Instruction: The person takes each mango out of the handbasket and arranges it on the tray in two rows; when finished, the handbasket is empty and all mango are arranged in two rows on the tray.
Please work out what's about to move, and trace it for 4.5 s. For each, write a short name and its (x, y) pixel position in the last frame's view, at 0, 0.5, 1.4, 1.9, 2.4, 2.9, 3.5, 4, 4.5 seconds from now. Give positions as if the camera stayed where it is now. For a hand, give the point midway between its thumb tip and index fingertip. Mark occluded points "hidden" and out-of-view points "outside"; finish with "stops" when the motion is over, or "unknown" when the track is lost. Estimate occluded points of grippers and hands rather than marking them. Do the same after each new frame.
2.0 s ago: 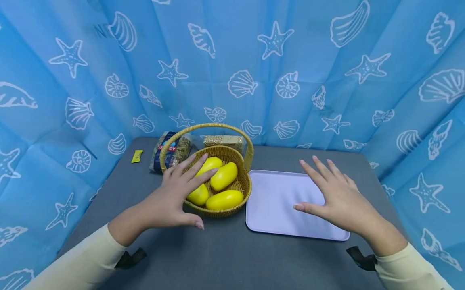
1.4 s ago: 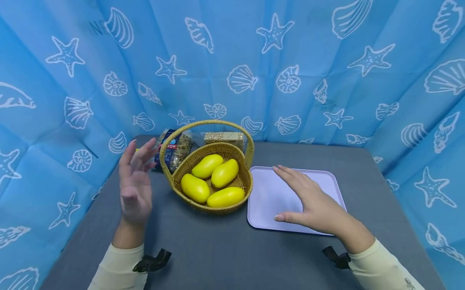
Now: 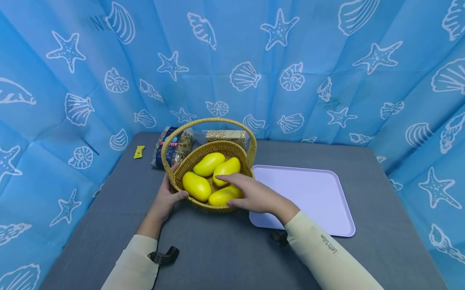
yellow mango: (224, 197) (222, 196) (228, 182) (248, 175) (267, 176) (273, 180) (276, 181) (274, 178) (273, 178)
right hand: (227, 191) (225, 197) (232, 177) (254, 171) (273, 170) (282, 172) (281, 175) (279, 172) (283, 169)

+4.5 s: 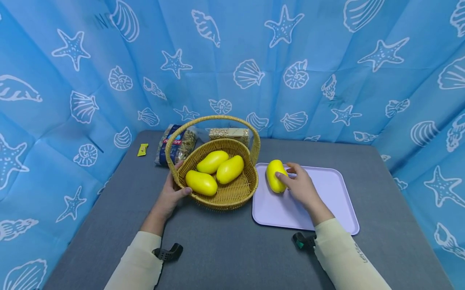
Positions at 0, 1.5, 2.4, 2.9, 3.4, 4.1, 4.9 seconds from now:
yellow mango: (201, 183) (201, 183) (201, 183) (198, 185) (201, 187) (202, 181) (229, 175)
right hand: (286, 167) (270, 157) (212, 168) (203, 176) (204, 186) (209, 179) (240, 174)

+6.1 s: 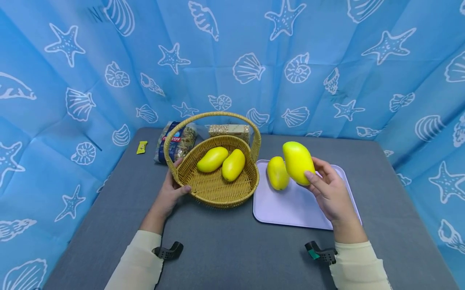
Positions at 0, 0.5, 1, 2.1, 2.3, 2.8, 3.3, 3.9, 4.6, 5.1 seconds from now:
yellow mango: (299, 163) (309, 166) (307, 173) stops
right hand: (309, 164) (320, 165) (320, 171) (320, 177) (321, 176) (335, 163) (335, 155) (305, 157) (259, 159) (237, 153)

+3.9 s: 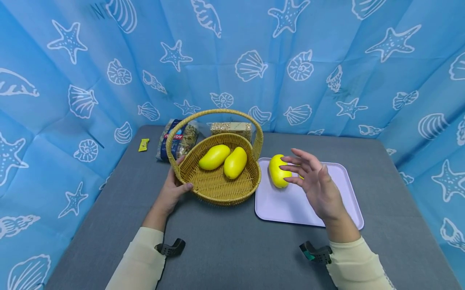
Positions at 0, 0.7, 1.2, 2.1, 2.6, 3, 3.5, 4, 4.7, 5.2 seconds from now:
yellow mango: (235, 163) (235, 163) (233, 165) (223, 174) (217, 180) (216, 179) (217, 173) (230, 173) (256, 182) (264, 190)
right hand: (307, 155) (261, 157) (239, 151) (226, 172) (224, 179) (222, 178) (223, 173) (236, 173) (262, 182) (270, 189)

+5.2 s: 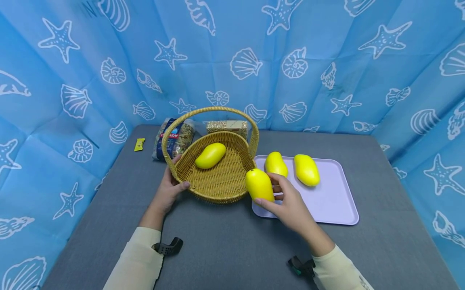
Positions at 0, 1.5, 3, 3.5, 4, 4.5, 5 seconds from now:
yellow mango: (260, 187) (269, 197) (268, 186) stops
right hand: (266, 187) (276, 195) (285, 172) (283, 159) (260, 153) (230, 153) (216, 152)

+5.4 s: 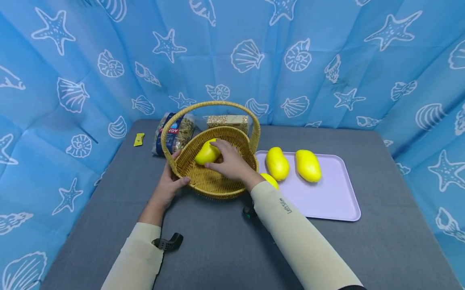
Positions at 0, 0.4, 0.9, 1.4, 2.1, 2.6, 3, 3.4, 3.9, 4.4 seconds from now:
yellow mango: (208, 152) (205, 160) (207, 165) (205, 162) (209, 162) (229, 167) (249, 174) (271, 185) (297, 189) (301, 196)
right hand: (212, 153) (210, 163) (214, 163) (212, 162) (216, 160) (238, 164) (260, 171) (283, 181) (308, 186) (312, 191)

